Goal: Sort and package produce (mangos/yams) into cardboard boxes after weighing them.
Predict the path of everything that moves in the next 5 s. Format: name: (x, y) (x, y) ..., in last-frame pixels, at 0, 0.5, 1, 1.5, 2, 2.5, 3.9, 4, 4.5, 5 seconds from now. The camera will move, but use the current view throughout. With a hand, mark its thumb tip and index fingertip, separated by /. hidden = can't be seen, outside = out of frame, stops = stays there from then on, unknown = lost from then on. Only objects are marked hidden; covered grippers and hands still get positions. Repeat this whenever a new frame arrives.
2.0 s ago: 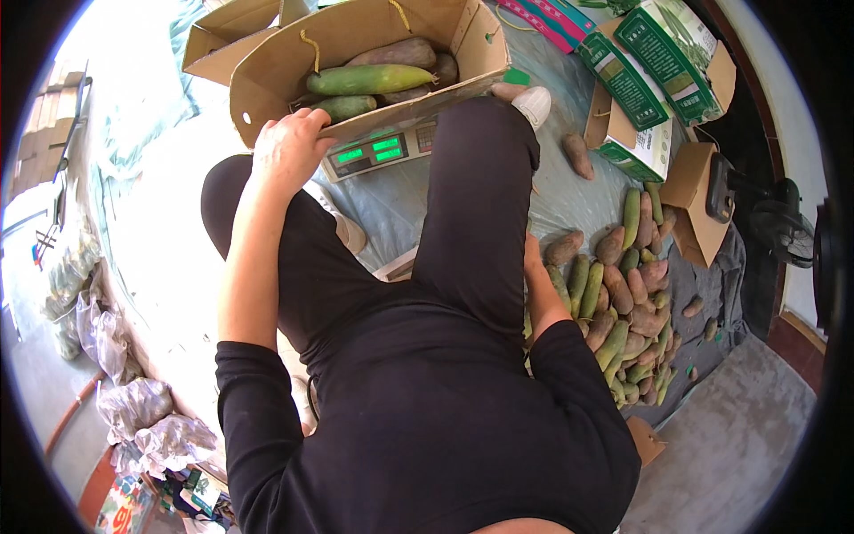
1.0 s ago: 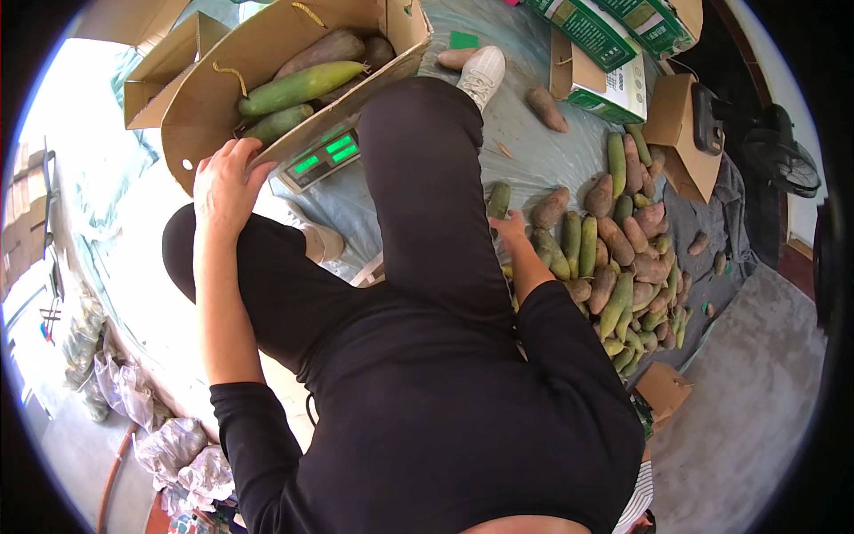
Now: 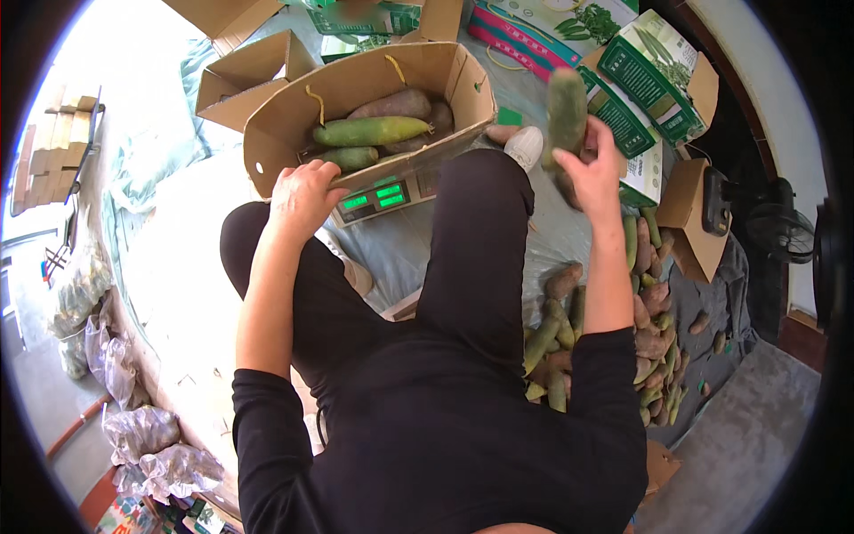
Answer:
cardboard produce box with yellow rope handles: (368, 120) (368, 120) (368, 120) (369, 126) (369, 127) (366, 122) (233, 328) (216, 335) stops
long green vegetable: (566, 117) (403, 110) (405, 149) (405, 149) (405, 149) (405, 149) (405, 149) (405, 149) (405, 149) hidden
left hand: (342, 191)/(333, 177) (341, 193)/(332, 179) (342, 191)/(332, 174) (240, 138)/(229, 128) (269, 161)/(258, 171) (263, 162)/(260, 164) (233, 383)/(229, 386) (213, 371)/(201, 374) (279, 231)/(275, 228) (291, 276)/(284, 271)
right hand: (558, 153)/(580, 119) (440, 94)/(437, 59) (494, 66)/(504, 55) (477, 79)/(484, 71) (480, 89)/(492, 83) (484, 83)/(496, 77) (262, 172)/(273, 164) (298, 153)/(308, 149) (417, 153)/(414, 141) (418, 148)/(415, 135)

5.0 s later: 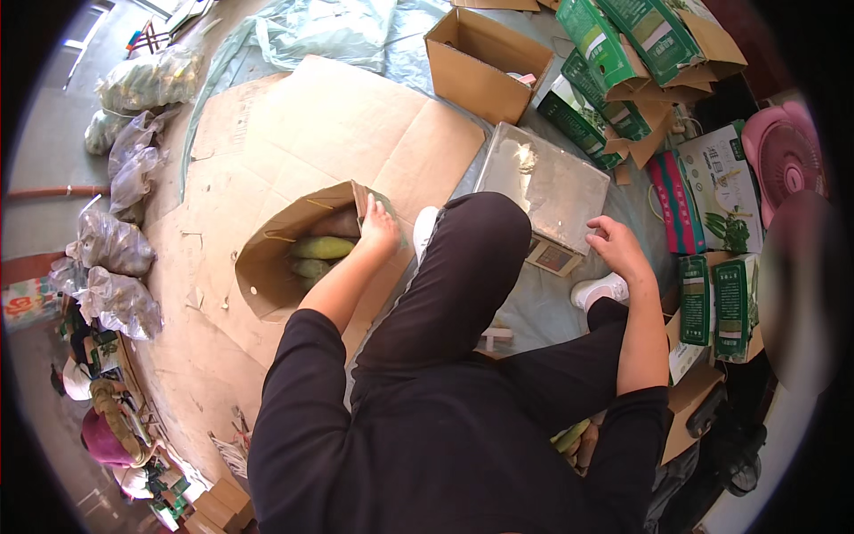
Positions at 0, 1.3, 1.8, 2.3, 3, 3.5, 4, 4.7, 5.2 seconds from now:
cardboard produce box with yellow rope handles: (307, 250) (283, 323) (276, 327) (342, 358) stops
cardboard produce box with yellow rope handles: (737, 307) (737, 307) (737, 307) (737, 307) (737, 307) (746, 297) (733, 302) (723, 304) (666, 135)
left hand: (392, 239)/(384, 228) (309, 287)/(308, 275) (250, 281)/(245, 277) (380, 183)/(383, 175) (507, 186)/(508, 170) (499, 179)/(500, 165) (505, 181)/(506, 166) (499, 182)/(498, 166) (496, 182)/(497, 166)
right hand: (589, 241)/(590, 228) (591, 249)/(592, 234) (579, 249)/(582, 232) (597, 252)/(604, 234) (752, 326)/(757, 326) (742, 346)/(740, 357) (733, 325)/(729, 326) (745, 342)/(746, 328) (695, 300)/(699, 294)

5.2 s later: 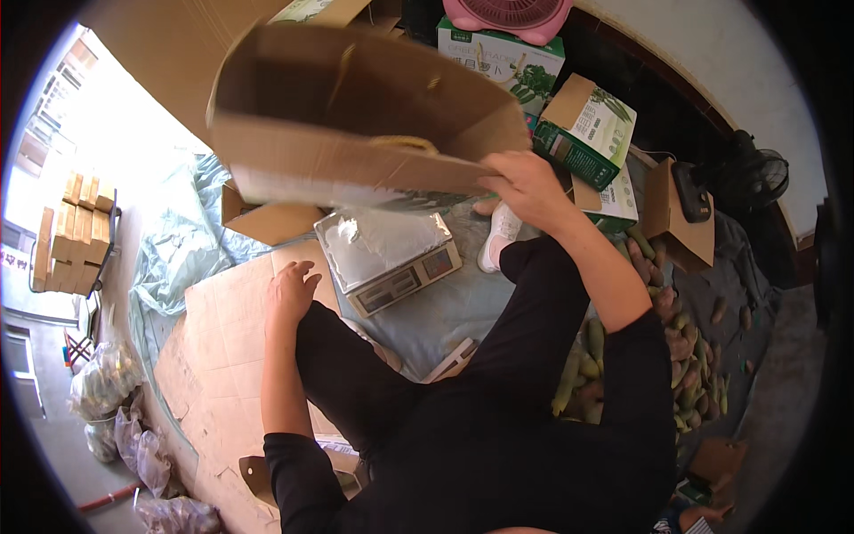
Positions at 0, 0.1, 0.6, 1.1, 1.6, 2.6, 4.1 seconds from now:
cardboard produce box with yellow rope handles: (367, 120) (352, 166) (365, 205) (358, 211) (357, 214) (361, 215) (353, 214)
dark green oblong vegetable: hidden hidden hidden hidden (590, 354) (579, 359) (402, 216)
right hand: (484, 182)/(485, 173) (452, 196)/(454, 191) (437, 206)/(436, 203) (428, 222)/(424, 215) (576, 248)/(576, 240) (553, 368)/(560, 350) (403, 202)/(404, 186)

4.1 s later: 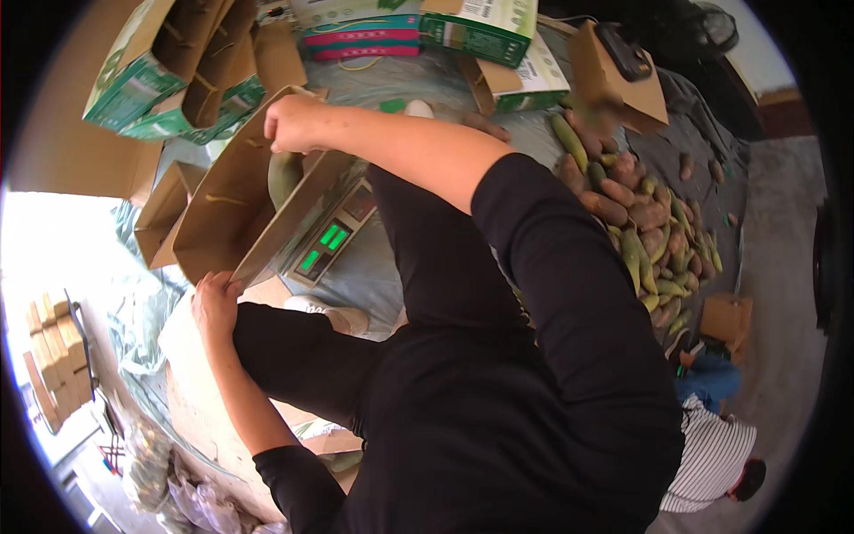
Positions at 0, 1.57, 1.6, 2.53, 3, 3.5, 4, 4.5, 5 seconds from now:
dark green oblong vegetable: (284, 180) (309, 139) stops
yellow-green oblong vegetable: hidden (521, 299) (521, 297) (345, 104) (245, 231) stops
long green vegetable: hidden (584, 312) (584, 312) (584, 312) (584, 312) (584, 312) (584, 312) (582, 297) (556, 225)
left hand: (237, 286)/(234, 277) (229, 285)/(226, 280) (230, 284)/(227, 279) (239, 283)/(234, 279) (234, 286)/(232, 280) (226, 280)/(221, 271) (218, 286)/(211, 275) (227, 283)/(223, 271) (237, 279)/(234, 271)
right hand: (278, 166)/(277, 147) (528, 318)/(538, 297) (528, 318)/(538, 297) (391, 118)/(377, 77) (333, 120)/(322, 90) (556, 227)/(561, 216) (577, 300)/(581, 283) (567, 304)/(568, 291) (563, 244)/(571, 223)

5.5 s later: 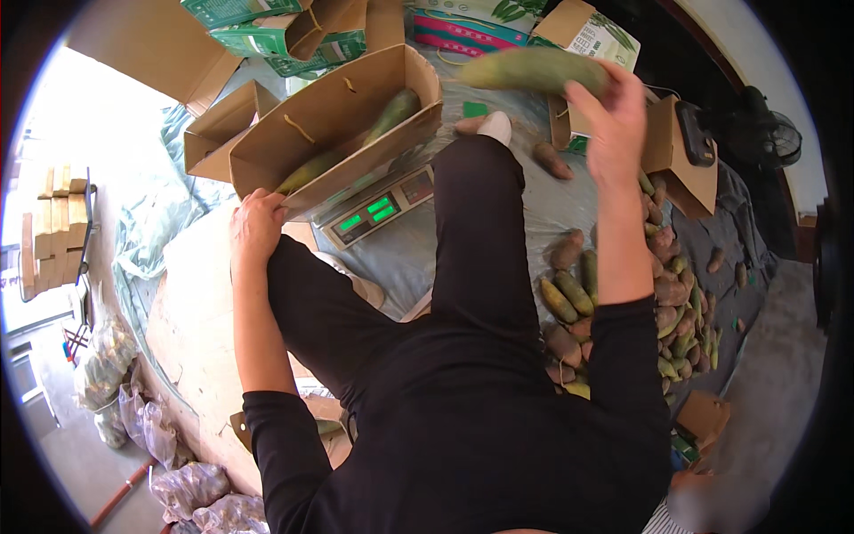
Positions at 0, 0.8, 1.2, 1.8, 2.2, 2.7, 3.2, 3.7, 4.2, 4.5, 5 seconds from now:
long green vegetable: (534, 71) (354, 129) stops
reddish-brown yam: (587, 325) (587, 325) (587, 325) (586, 329) (580, 325) (577, 310) (575, 143) (345, 109) hidden hidden hidden
left hand: (283, 211)/(283, 202) (274, 208)/(273, 194) (262, 207)/(257, 198) (274, 204)/(270, 192) (281, 207)/(276, 194) (286, 211)/(286, 199) (288, 211)/(287, 194) (288, 208)/(288, 196) (288, 207)/(285, 191) (273, 209)/(272, 193) (275, 204)/(272, 190)
right hand: (571, 86)/(594, 61) (572, 258)/(576, 253) (552, 322)/(554, 323) (594, 331)/(617, 319) (590, 314)/(608, 309) (576, 309)/(594, 295) (586, 155)/(613, 128) (368, 96)/(385, 47) (548, 203)/(551, 194) (563, 283)/(567, 278) (548, 291)/(550, 282)

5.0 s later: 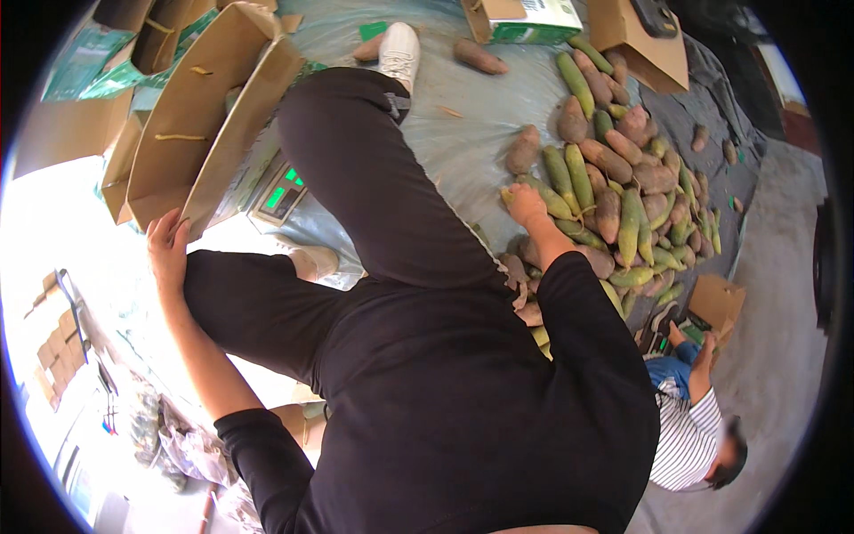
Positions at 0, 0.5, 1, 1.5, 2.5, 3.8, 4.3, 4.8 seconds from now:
cardboard produce box with yellow rope handles: (213, 123) (213, 127) (209, 126) (206, 128) (209, 134) (200, 132) (193, 137) (208, 125)
yellow-green oblong vegetable: (518, 202) (515, 204) (539, 205) (483, 91) (200, 152) stops
left hand: (183, 224)/(177, 211) (188, 224)/(179, 213) (194, 220)/(184, 209) (196, 217)/(186, 205) (188, 220)/(176, 206) (173, 224)/(165, 214) (167, 232)/(158, 222) (175, 216)/(167, 205)
right hand: (513, 200)/(513, 189) (506, 207)/(502, 200) (531, 212)/(527, 202) (504, 95)/(515, 72) (493, 153)/(492, 144) (529, 230)/(533, 220) (514, 268)/(517, 266) (533, 283)/(543, 276)

